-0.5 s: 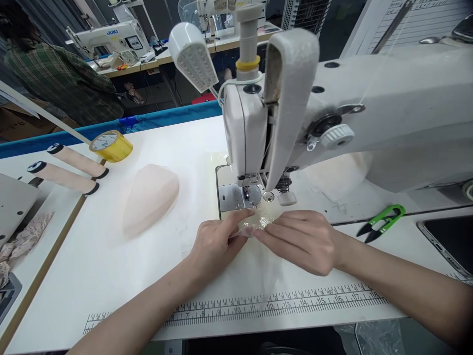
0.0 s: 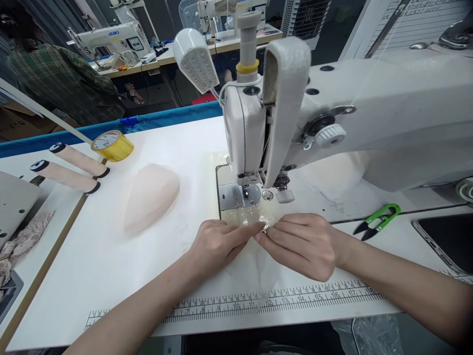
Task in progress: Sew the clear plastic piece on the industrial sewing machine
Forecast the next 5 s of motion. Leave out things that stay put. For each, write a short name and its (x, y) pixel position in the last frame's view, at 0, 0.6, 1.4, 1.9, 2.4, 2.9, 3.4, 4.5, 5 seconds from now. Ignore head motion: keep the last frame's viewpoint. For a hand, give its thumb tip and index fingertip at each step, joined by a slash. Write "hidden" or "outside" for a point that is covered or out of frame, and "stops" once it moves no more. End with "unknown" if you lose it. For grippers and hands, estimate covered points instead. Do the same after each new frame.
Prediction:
clear plastic piece: (257, 237) (258, 233) (257, 236) (256, 237) (259, 242) (252, 218) (257, 217) (251, 211) (252, 211)
left hand: (248, 230)/(260, 224) (251, 227)/(255, 217) (249, 228)/(252, 228) (250, 230)/(254, 223) (251, 236)/(252, 238) (247, 224)/(244, 204) (252, 232)/(257, 216) (252, 223)/(253, 204) (252, 223)/(253, 204)
right hand: (263, 237)/(260, 241) (270, 238)/(264, 240) (268, 241)/(262, 242) (264, 245)/(262, 248) (267, 247)/(267, 250) (255, 207)/(252, 210) (256, 197)/(260, 203) (265, 202)/(259, 204) (260, 203)/(259, 201)

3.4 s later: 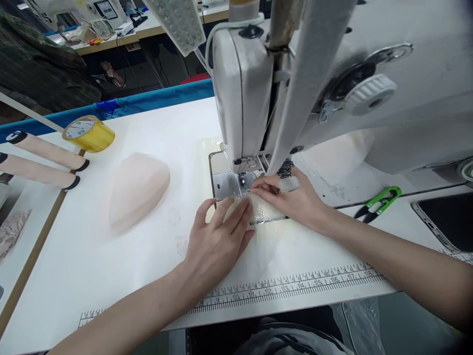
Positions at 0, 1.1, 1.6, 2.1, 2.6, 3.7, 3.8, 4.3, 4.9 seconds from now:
clear plastic piece: (255, 207) (248, 201) (249, 201) (249, 200) (248, 207) (250, 202) (251, 208) (249, 203) (246, 195)
left hand: (251, 223)/(256, 206) (250, 214)/(251, 193) (250, 214)/(251, 194) (249, 211)/(249, 190) (257, 248)/(247, 226) (243, 210)/(243, 220) (244, 219)/(248, 218) (241, 227)/(251, 217) (240, 207)/(245, 194)
right hand: (254, 186)/(258, 192) (263, 191)/(257, 193) (258, 192)/(257, 190) (259, 188)/(255, 185) (266, 225)/(259, 218) (268, 202)/(265, 209) (270, 209)/(264, 216) (271, 211)/(258, 220) (266, 192)/(250, 195)

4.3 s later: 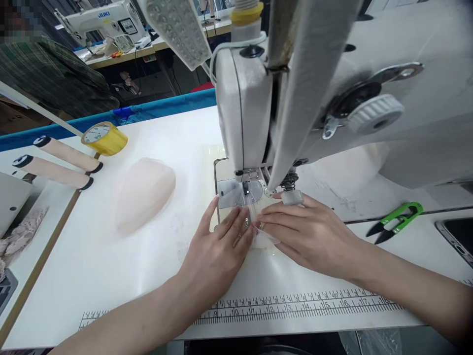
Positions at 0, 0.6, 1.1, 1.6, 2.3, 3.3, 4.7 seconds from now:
clear plastic piece: (251, 213) (249, 204) (249, 204) (247, 204) stops
left hand: (242, 238)/(253, 227) (242, 216)/(249, 203) (243, 222)/(251, 213) (242, 227)/(250, 216) (239, 224)/(249, 212) (230, 216)/(245, 203) (235, 211)/(249, 201)
right hand: (274, 223)/(260, 231) (269, 203)/(253, 204) (263, 208)/(259, 216) (262, 212)/(259, 218) (259, 214)/(251, 211) (260, 206)/(254, 206) (276, 212)/(253, 211)

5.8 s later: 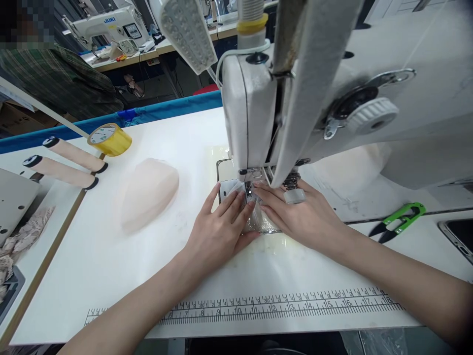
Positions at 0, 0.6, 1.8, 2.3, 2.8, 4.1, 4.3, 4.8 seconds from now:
clear plastic piece: (248, 198) (251, 204) (250, 203) (247, 199) (248, 199) (245, 195) (243, 188) (243, 189)
left hand: (261, 230)/(254, 201) (258, 242)/(251, 218) (246, 227)/(253, 212) (246, 222)/(255, 206) (244, 222)/(254, 209) (253, 225)/(250, 200) (252, 221)/(250, 196) (248, 214)/(246, 190)
right hand: (265, 202)/(263, 201) (265, 233)/(260, 218) (268, 221)/(259, 226) (267, 213)/(258, 218) (266, 213)/(256, 216) (275, 204)/(254, 200) (274, 203)/(254, 198) (272, 202)/(255, 197)

